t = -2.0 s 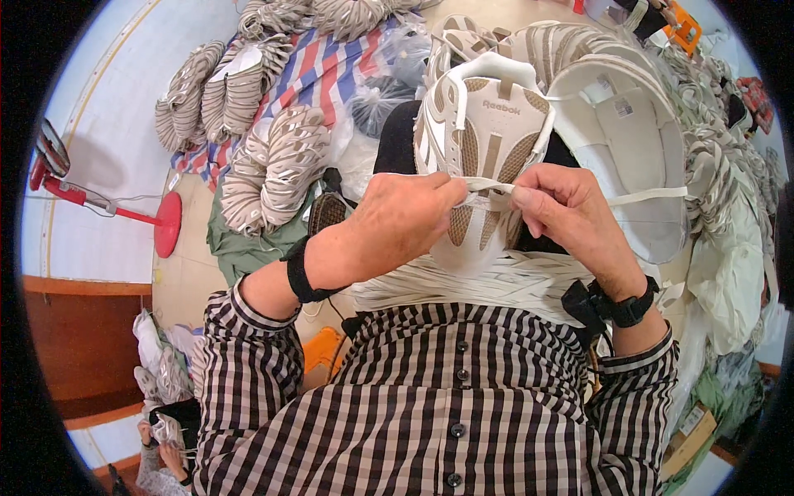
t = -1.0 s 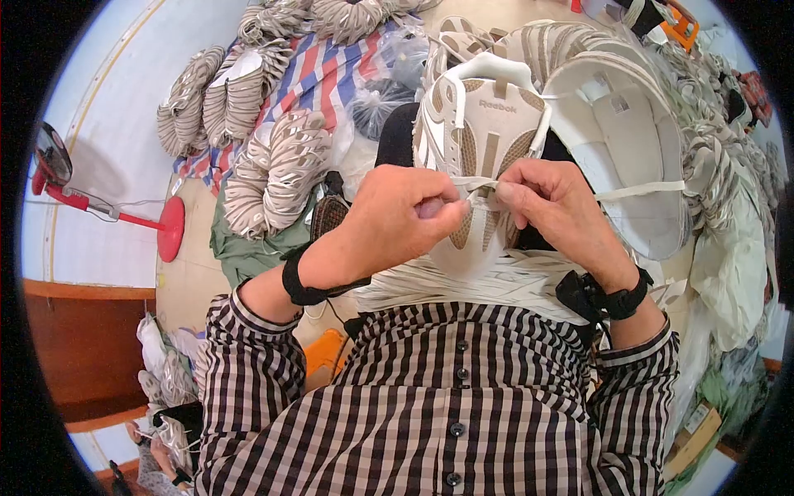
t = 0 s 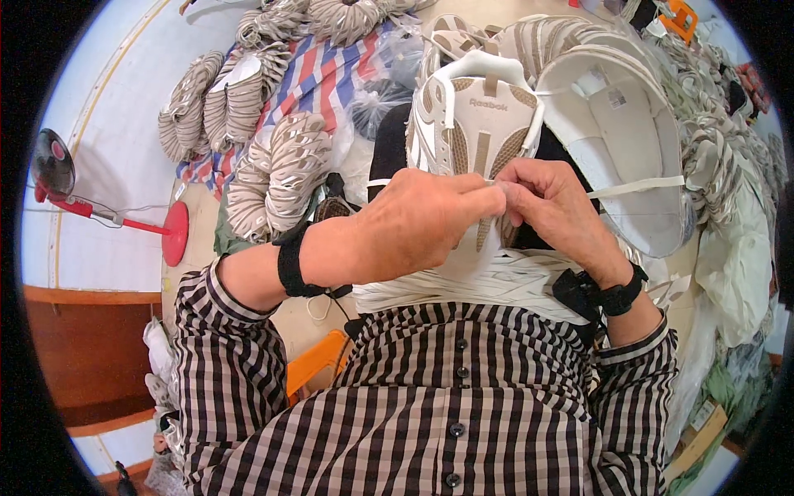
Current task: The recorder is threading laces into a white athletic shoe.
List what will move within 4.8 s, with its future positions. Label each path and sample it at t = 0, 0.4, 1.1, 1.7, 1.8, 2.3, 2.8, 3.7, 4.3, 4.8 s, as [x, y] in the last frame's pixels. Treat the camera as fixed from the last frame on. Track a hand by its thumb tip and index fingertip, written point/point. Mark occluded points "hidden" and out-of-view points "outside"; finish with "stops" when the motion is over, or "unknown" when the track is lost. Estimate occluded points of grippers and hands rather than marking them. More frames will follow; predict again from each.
white and beige Reebok shoe upper: [475, 154] [477, 159] [494, 159] [479, 158] stops
flat white shoelace: [493, 185] [474, 199] [497, 174] [484, 179] [479, 179] [486, 178] [482, 176] [487, 177] [479, 157] [472, 197]
left hand: [470, 227]/[475, 215] [461, 257]/[477, 241] [465, 196]/[486, 159] [440, 180]/[439, 165] [441, 178]/[439, 166] [430, 133]/[431, 126] [372, 146]/[372, 127] [175, 146]/[175, 149] [135, 246]/[135, 251] [131, 274]/[134, 272]
right hand: [499, 188]/[506, 206] [503, 236]/[515, 246] [598, 133]/[605, 156] [631, 166]/[627, 145] [671, 169]/[664, 148] [762, 232]/[761, 221] [752, 268]/[753, 274] unknown

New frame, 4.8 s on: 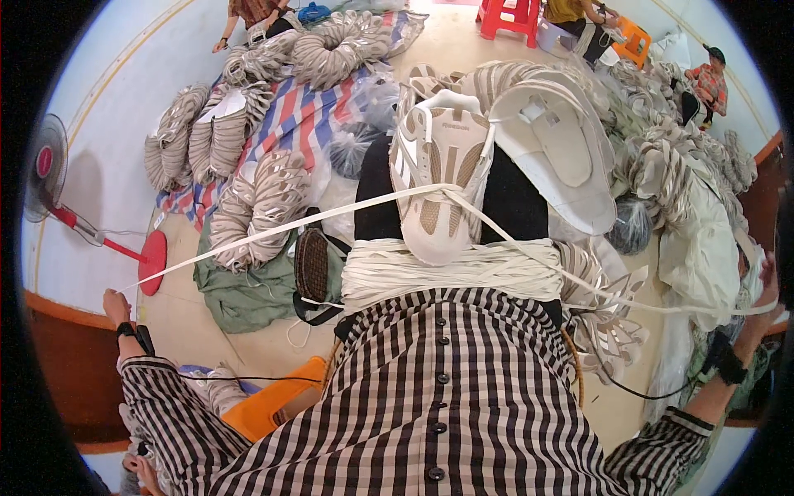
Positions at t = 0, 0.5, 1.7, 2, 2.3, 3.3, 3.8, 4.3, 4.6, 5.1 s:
flat white shoelace: [447, 191] [450, 194] [445, 195] [444, 194] [443, 190] [445, 206] [449, 203] [449, 206] [469, 200] [397, 211]
left hand: [113, 289]/[115, 288] [117, 304]/[115, 302] [413, 185]/[413, 177] [413, 185]/[418, 173] [413, 179]/[430, 159] [416, 193]/[413, 189] [421, 194]/[421, 189] [429, 194]/[428, 193] [450, 209]/[450, 201] [501, 408]/[527, 399]
right hand: [776, 262]/[770, 256] [506, 194]/[503, 184] [480, 194]/[486, 195] [478, 194]/[485, 194] [476, 192]/[483, 188] [471, 204]/[471, 199] [470, 198]/[471, 194] [464, 198]/[466, 197] [460, 131]/[465, 144] [132, 150]/[141, 145]

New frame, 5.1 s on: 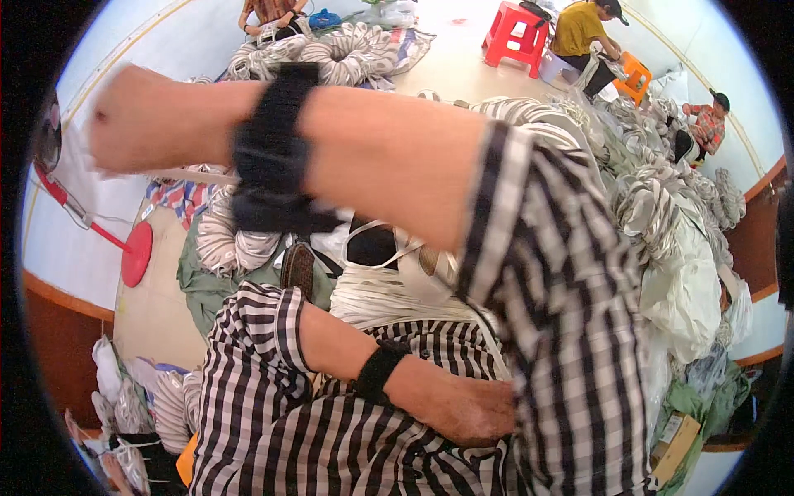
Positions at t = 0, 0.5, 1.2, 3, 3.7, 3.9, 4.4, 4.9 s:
flat white shoelace: [395, 254] [428, 241] [453, 232] [436, 216] [437, 213] [441, 209] [440, 215] [450, 219]
left hand: [480, 435]/[506, 427] [697, 352]/[707, 325] [427, 229]/[428, 217] [342, 192]/[345, 182] [411, 229]/[411, 220] [415, 225]/[415, 216] [403, 208]/[406, 204] [408, 215]/[429, 217]
right hand: [133, 157]/[142, 152] [493, 243]/[479, 227] [520, 286]/[526, 278] [468, 225]/[468, 212] [461, 213]/[467, 209] [469, 197]/[472, 192] [525, 214]/[528, 207] [691, 263]/[692, 251]

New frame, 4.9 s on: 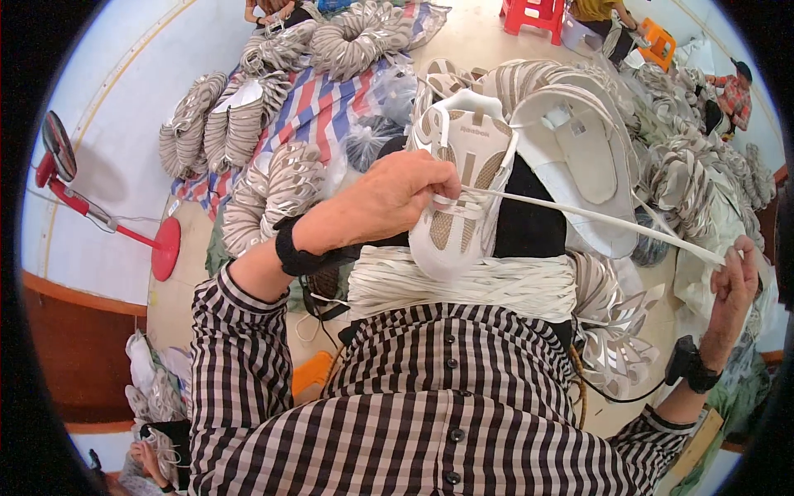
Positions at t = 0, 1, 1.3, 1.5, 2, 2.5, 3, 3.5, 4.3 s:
flat white shoelace: [471, 193] [462, 192] stops
left hand: [424, 190]/[447, 192] [431, 190]/[446, 174] [406, 194]/[404, 179] [411, 188]/[408, 179] [392, 172]/[394, 166] [386, 168]/[385, 169] [381, 182]/[382, 167] [293, 146]/[291, 146] [162, 230]/[162, 235]
right hand: [729, 252]/[731, 238] [702, 224]/[699, 219] [630, 255]/[634, 227] [536, 246]/[533, 211] [571, 216]/[565, 195] [642, 243]/[642, 244] [664, 247]/[665, 253] [716, 301]/[717, 289] [757, 313]/[761, 302]

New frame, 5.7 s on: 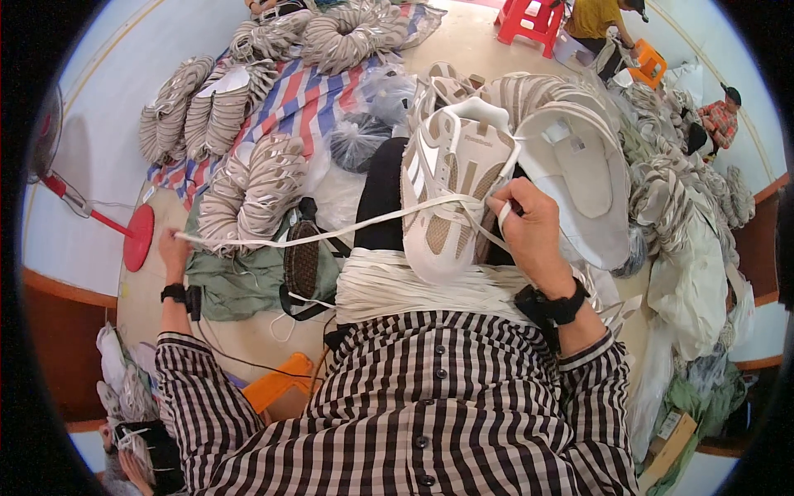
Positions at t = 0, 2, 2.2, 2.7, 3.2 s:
left hand: [180, 234]/[181, 233] [432, 179]/[438, 170] [433, 180]/[441, 169] [431, 177]/[457, 163] [447, 173]/[472, 157]
right hand: [495, 203]/[501, 202] [498, 204]/[500, 204] [498, 204]/[500, 202] [496, 204]/[498, 192] [517, 198]/[514, 181]

